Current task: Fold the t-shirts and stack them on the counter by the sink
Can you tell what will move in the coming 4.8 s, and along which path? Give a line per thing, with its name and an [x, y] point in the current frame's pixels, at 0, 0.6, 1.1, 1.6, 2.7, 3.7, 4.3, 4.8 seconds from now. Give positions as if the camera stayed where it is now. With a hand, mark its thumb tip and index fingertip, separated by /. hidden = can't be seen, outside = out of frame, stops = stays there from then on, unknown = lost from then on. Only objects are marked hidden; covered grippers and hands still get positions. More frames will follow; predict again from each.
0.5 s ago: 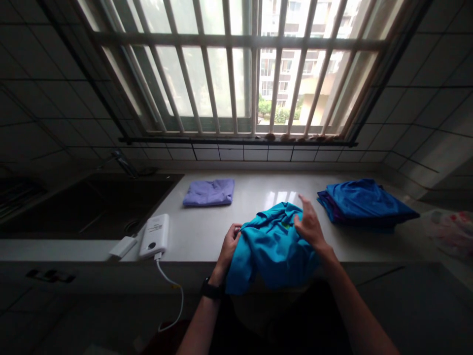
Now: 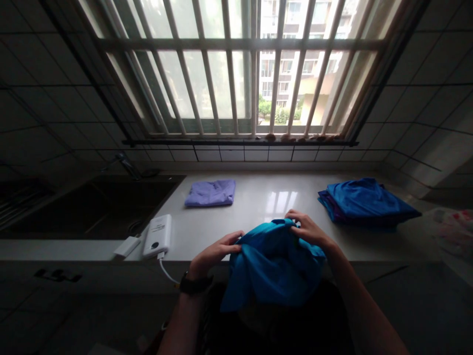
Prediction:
turquoise t-shirt with white graphic: [273, 262] [264, 248] [268, 235] [274, 233] [269, 234] stops
left hand: [246, 245]/[247, 239] [232, 228]/[228, 221] [251, 221]/[251, 209] [250, 225]/[248, 214] [252, 210]/[247, 201] [249, 210]/[241, 201] [253, 212]/[247, 202] [254, 212]/[248, 201]
right hand: [286, 227]/[283, 229] [307, 213]/[303, 209] [292, 216]/[287, 202] [329, 229]/[316, 216] [264, 229]/[259, 216] [329, 225]/[310, 215] [278, 210]/[278, 201] [307, 207]/[300, 198]

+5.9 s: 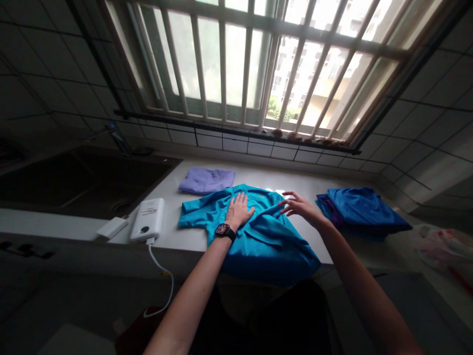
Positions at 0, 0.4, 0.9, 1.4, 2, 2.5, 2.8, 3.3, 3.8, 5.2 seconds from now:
left hand: [252, 207]/[246, 196] [253, 206]/[248, 198] [252, 208]/[250, 198] [251, 208]/[248, 198] [252, 208]/[248, 198] [252, 208]/[248, 198] [251, 208]/[249, 198] [251, 208]/[248, 198] [251, 208]/[248, 198] [257, 216]/[261, 207]
right hand: [283, 201]/[279, 195] [274, 220]/[277, 213] [314, 210]/[312, 209] [309, 220]/[308, 217] [315, 230]/[312, 224] [337, 239]/[336, 230] [325, 224]/[322, 221] [291, 219]/[284, 213] [280, 213]/[281, 204] [274, 215]/[274, 205]

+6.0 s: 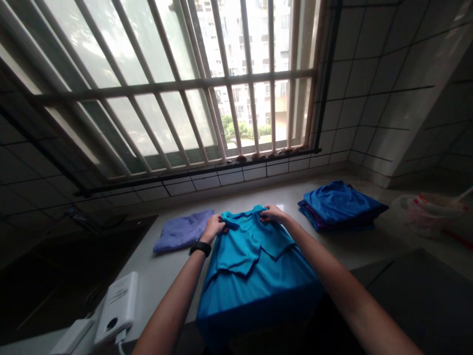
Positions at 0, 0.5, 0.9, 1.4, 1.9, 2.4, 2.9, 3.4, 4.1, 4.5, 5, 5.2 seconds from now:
turquoise t-shirt with white graphic: [255, 266] [243, 250] [245, 260] [246, 262] [246, 250] [253, 247] [254, 249] [254, 254] [258, 257] [253, 268] [254, 248] [253, 248]
left hand: [224, 225]/[226, 223] [207, 237]/[204, 237] [196, 288]/[201, 289] [206, 277]/[207, 269] [216, 281]/[213, 269] [231, 282]/[229, 263] [231, 287]/[233, 278] [248, 310]/[244, 292] [219, 320]/[235, 301] [208, 311]/[213, 299] [230, 259]/[233, 252] [229, 262]/[234, 241]
right hand: [259, 215]/[261, 213] [281, 228]/[283, 227] [318, 274]/[309, 270] [291, 269]/[286, 253] [288, 236]/[281, 226] [272, 286]/[264, 274] [281, 303]/[268, 281] [295, 295]/[273, 289] [291, 298]/[278, 288] [306, 290]/[288, 269] [272, 262]/[265, 269] [269, 245]/[262, 237]

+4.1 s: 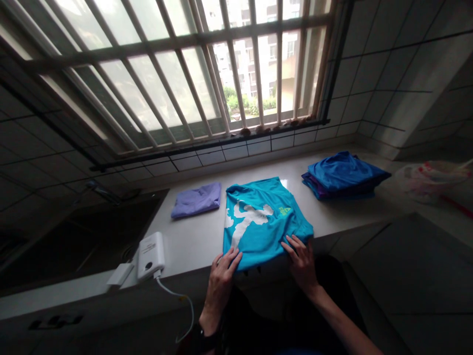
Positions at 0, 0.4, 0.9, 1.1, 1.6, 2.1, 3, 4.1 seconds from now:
turquoise t-shirt with white graphic: [262, 221] [258, 226] [258, 214] [257, 214] [257, 211] [258, 211] [253, 225] [219, 182]
left hand: [231, 265]/[244, 253] [223, 256]/[226, 249] [238, 223]/[240, 218] [236, 226]/[240, 209] [239, 213]/[234, 203] [239, 218]/[229, 212] [224, 243]/[232, 229] [212, 173]/[205, 166]
right hand: [291, 251]/[280, 244] [304, 242]/[289, 226] [274, 225]/[268, 230] [272, 211]/[266, 205] [269, 209]/[264, 208] [263, 225]/[259, 224] [272, 237]/[268, 233] [270, 209]/[269, 199]

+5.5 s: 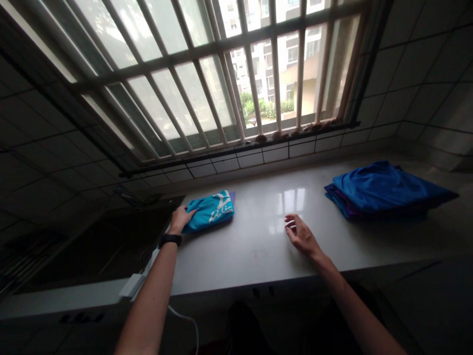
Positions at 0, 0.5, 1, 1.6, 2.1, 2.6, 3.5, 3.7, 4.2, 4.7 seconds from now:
royal blue t-shirt with white lettering: [386, 188] [386, 188] [386, 188] [386, 188] [358, 188] [309, 187] [279, 237] [276, 245] [274, 261] [282, 275]
left hand: [196, 210]/[191, 209] [215, 209]/[213, 201] [223, 205]/[222, 204] [264, 256]/[263, 252] [263, 256]/[263, 251] [262, 253]/[263, 242] [257, 250]/[261, 245] [252, 248]/[258, 241] [265, 256]/[255, 231] [261, 255]/[263, 262]
right hand: [287, 228]/[285, 219] [287, 227]/[285, 219] [287, 227]/[285, 219] [289, 216]/[287, 214] unknown

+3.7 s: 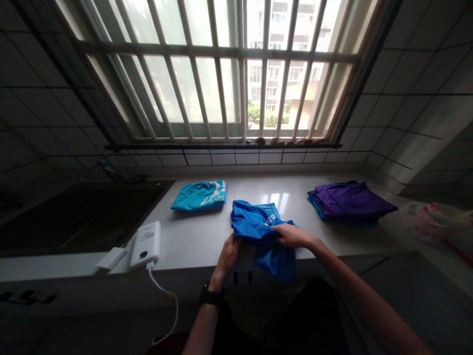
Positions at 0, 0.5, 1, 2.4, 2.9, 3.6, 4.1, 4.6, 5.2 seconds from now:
royal blue t-shirt with white lettering: [264, 232] [263, 242] [268, 254] [267, 247] [267, 230] [266, 223] [269, 241] [263, 259] [287, 235]
left hand: [242, 233]/[246, 230] [251, 242]/[245, 220] [249, 240]/[249, 248] [244, 235]/[240, 223] [256, 244]/[247, 222] [201, 233]/[198, 231] [273, 254]/[272, 236] [233, 207]/[239, 209] [281, 260]/[281, 250]
right hand: [276, 240]/[268, 238] [271, 217]/[267, 216] [273, 201]/[274, 208] [266, 216]/[267, 214] [278, 208]/[282, 219] [318, 198]/[315, 193] [297, 221]/[288, 211] [277, 232]/[277, 230] [306, 197]/[291, 201]

